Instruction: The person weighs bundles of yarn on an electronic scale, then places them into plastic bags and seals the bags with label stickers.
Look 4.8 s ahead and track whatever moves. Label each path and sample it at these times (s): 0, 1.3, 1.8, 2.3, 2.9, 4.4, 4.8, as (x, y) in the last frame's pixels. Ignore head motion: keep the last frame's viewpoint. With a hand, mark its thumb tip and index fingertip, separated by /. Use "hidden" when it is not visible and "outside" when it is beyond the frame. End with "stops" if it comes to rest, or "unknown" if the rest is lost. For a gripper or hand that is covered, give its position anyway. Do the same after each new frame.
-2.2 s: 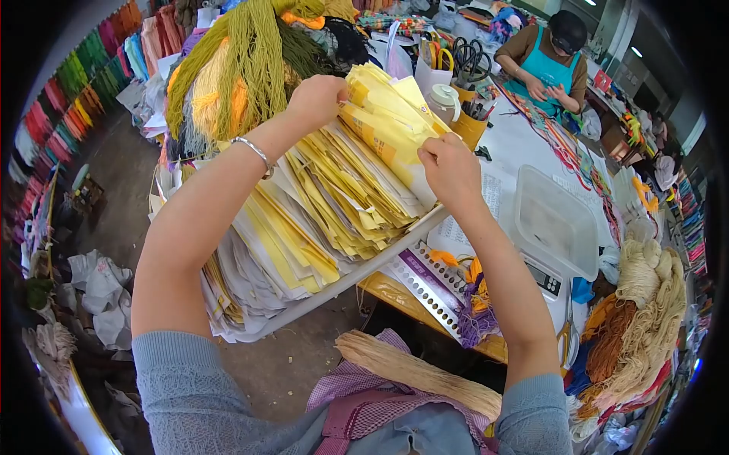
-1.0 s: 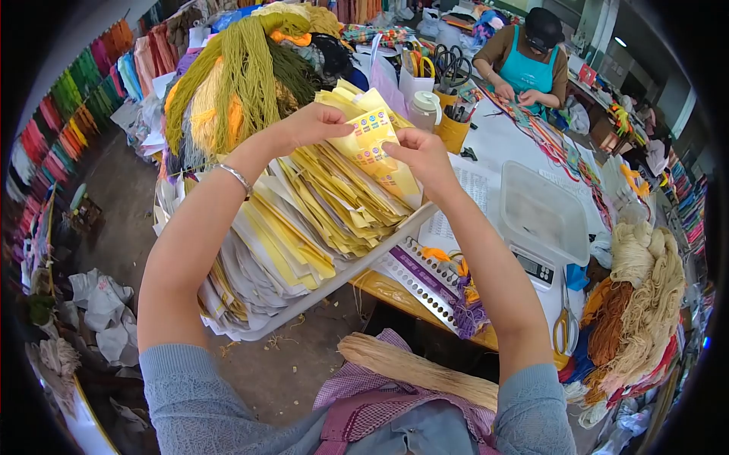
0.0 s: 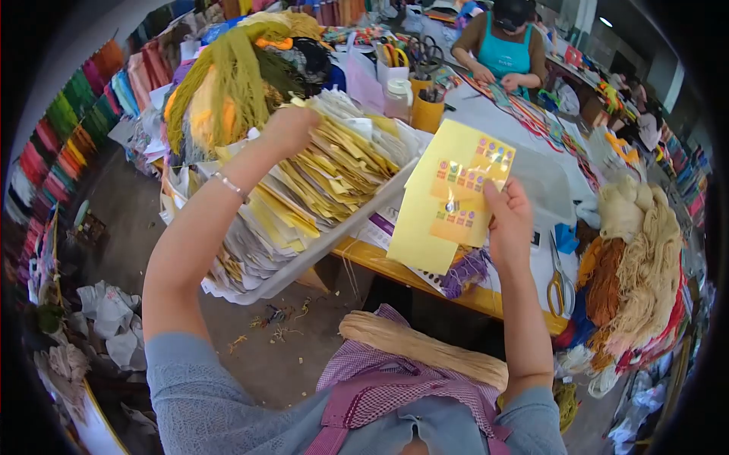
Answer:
yellow sticker sheet: (451, 196) (475, 253) (478, 266) (484, 287) (482, 314) (501, 324) (493, 327)
left hand: (310, 138)/(313, 126) (475, 259)/(477, 250) (477, 260)/(480, 253) (477, 288)/(481, 276) (490, 312)/(490, 305) (501, 326)/(503, 316) (493, 329)/(495, 321)
right hand: (490, 183)/(486, 175) (489, 273)/(499, 261) (492, 275)/(508, 273) (493, 306)/(514, 268) (499, 314)/(500, 304) (525, 339)/(531, 320) (527, 330)/(521, 325)

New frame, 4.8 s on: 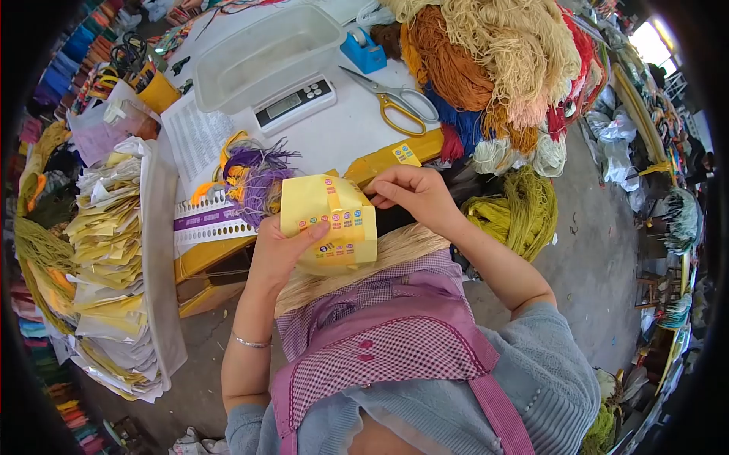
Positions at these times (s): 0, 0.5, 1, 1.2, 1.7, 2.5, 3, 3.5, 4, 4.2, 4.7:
yellow sticker sheet: (329, 223) (339, 231) (321, 229) (335, 237) (327, 251) (326, 230) (318, 244) (303, 222) (204, 273) (159, 292) (51, 327)
narrow yellow label sticker: hidden hidden (349, 181) (373, 193) hidden hidden (415, 154) (415, 154) (415, 154) (415, 154) hidden
narrow yellow label sticker: hidden hidden hidden hidden hidden (294, 230) (311, 217) (333, 200) (298, 223) (282, 234) hidden
left hand: (327, 227)/(328, 213) (336, 233)/(336, 219) (314, 232)/(313, 217) (327, 239)/(328, 220) (318, 247)/(321, 222) (294, 212)/(309, 208) (280, 201)/(310, 197) (270, 209)/(283, 199) (182, 280)/(183, 253) (125, 318)/(124, 284) (38, 339)/(30, 317)
right hand: (378, 188)/(369, 187) (364, 207)/(364, 199) (400, 186)/(395, 175) (378, 202)/(370, 187) (371, 217)/(367, 211) (418, 140)/(416, 129) (319, 224)/(307, 213) (348, 184)/(352, 181) (308, 204)/(287, 166) (207, 289)/(173, 239) (97, 211)/(94, 198)

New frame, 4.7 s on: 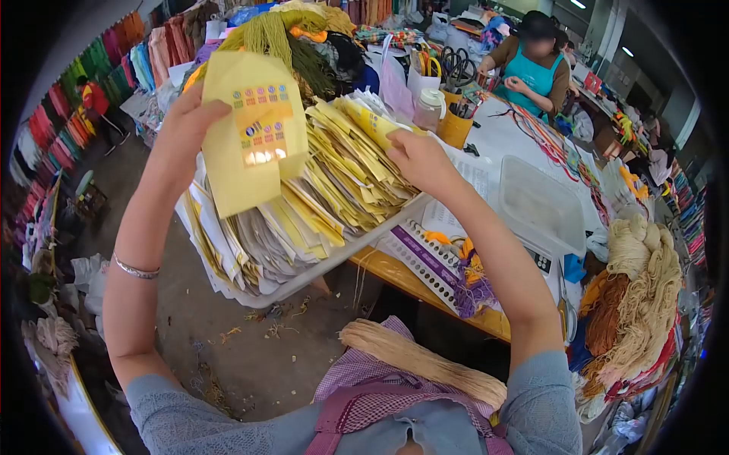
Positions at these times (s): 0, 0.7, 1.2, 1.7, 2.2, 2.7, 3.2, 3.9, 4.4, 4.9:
yellow sticker sheet: (253, 129) (296, 74) (306, 82) (334, 90) (327, 86) (323, 93) (310, 98) (323, 101) (328, 136) (328, 135)
stack of yellow label sheets: (374, 123) (388, 129) (385, 127) (402, 133) (399, 132) (388, 115) (388, 111) (390, 110) (384, 111) (381, 112)
left hand: (226, 104)/(241, 81) (283, 48)/(285, 37) (281, 61)/(283, 54) (301, 72)/(291, 52) (292, 72)/(286, 48) (290, 71)/(286, 55) (279, 77)/(275, 62) (290, 76)/(293, 71) (304, 116)/(317, 90) (305, 119)/(319, 88)
right hand: (390, 150)/(393, 137) (411, 148)/(402, 126) (404, 153)/(409, 136) (411, 148)/(416, 139) (410, 149)/(403, 129) (399, 161)/(402, 152) (410, 147)/(411, 143) (413, 147)/(413, 143) (409, 152)/(403, 139) (409, 154)/(400, 146)

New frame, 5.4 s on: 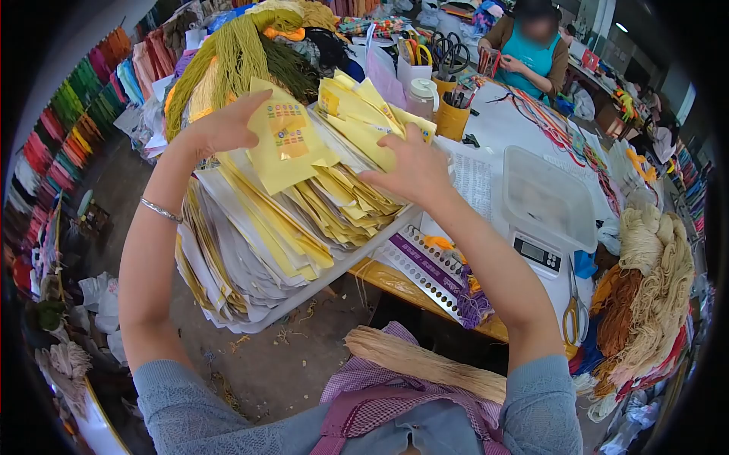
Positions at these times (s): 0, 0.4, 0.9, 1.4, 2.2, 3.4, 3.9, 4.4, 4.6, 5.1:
yellow sticker sheet: (285, 136) (262, 107) (293, 90) (294, 71) (306, 108) hidden hidden hidden hidden hidden
stack of yellow label sheets: (364, 116) (368, 112) (374, 102) (371, 98) (371, 102) (373, 132) stops
long beige yarn bundle: (425, 363) (425, 363) (425, 363) (425, 363) (425, 363) (428, 373) (435, 371) (416, 377) (389, 385) (407, 375)
left hand: (250, 134)/(267, 91) (252, 77)/(254, 43) (279, 63)/(286, 48) (265, 51)/(263, 40) (336, 150)/(338, 149) (396, 370)/(406, 347) (388, 349)/(387, 344) (402, 439)/(420, 416) (286, 353)/(352, 297) (322, 306)/(350, 283)
right hand: (371, 174)/(387, 148) (383, 165)/(391, 147) (395, 149)/(397, 140) (396, 147)/(397, 140) (400, 144)/(400, 140) (438, 392)/(453, 358) (466, 404)/(473, 392) (422, 410)/(420, 395) (414, 416)/(411, 379) (557, 290)/(562, 275)

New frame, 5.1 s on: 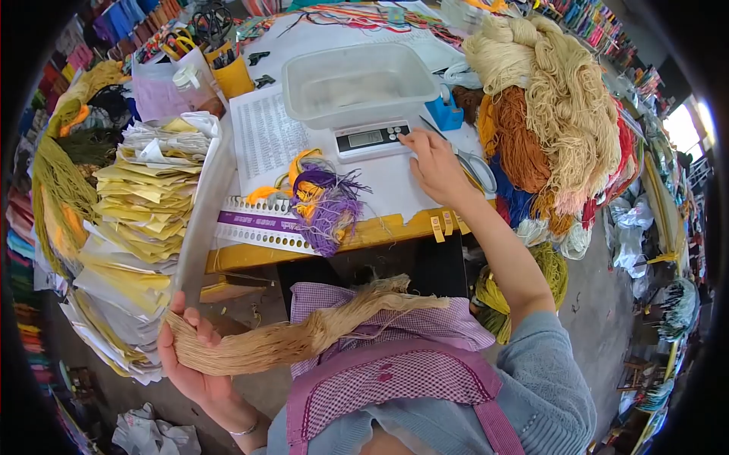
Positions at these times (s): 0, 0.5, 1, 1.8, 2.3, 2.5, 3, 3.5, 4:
long beige yarn bundle: (290, 339) (273, 321) (278, 326) (276, 320) (241, 323) (215, 352) (206, 341) (226, 333) (251, 295)
left hand: (164, 326)/(177, 292) (198, 312)/(204, 277) (177, 307)/(189, 286) (181, 305)/(189, 289) (149, 329)/(162, 263) (98, 405)/(95, 292) (97, 384)/(91, 327) (165, 365)/(182, 287) (299, 300)/(267, 239)
right hand: (417, 159)/(411, 141) (404, 162)/(404, 137) (398, 115)/(395, 102) (447, 118)/(463, 115) (342, 274)/(330, 246) (305, 346)/(279, 318) (345, 282)/(320, 266) (350, 308)/(337, 276) (303, 318)/(286, 287)

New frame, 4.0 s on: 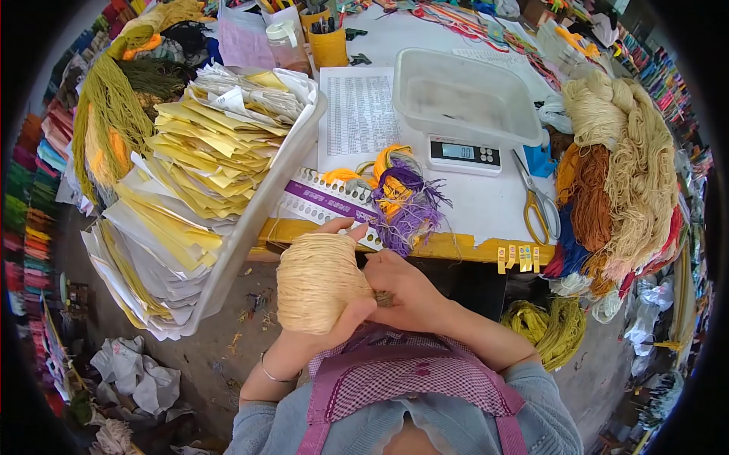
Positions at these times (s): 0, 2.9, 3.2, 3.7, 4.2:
long beige yarn bundle: (321, 284) (240, 364) (244, 342) (289, 358) (363, 340)
small beige yarn bundle: hidden (484, 70) (452, 95) (495, 145) (495, 145)
left hand: (382, 306)/(359, 233) (203, 367)/(209, 364) (204, 357)/(214, 352) (350, 379)/(362, 324) (353, 344)/(412, 290)
right hand: (362, 317)/(355, 281) outside (480, 127)/(486, 90) (327, 383)/(313, 348) (367, 330)/(361, 349)

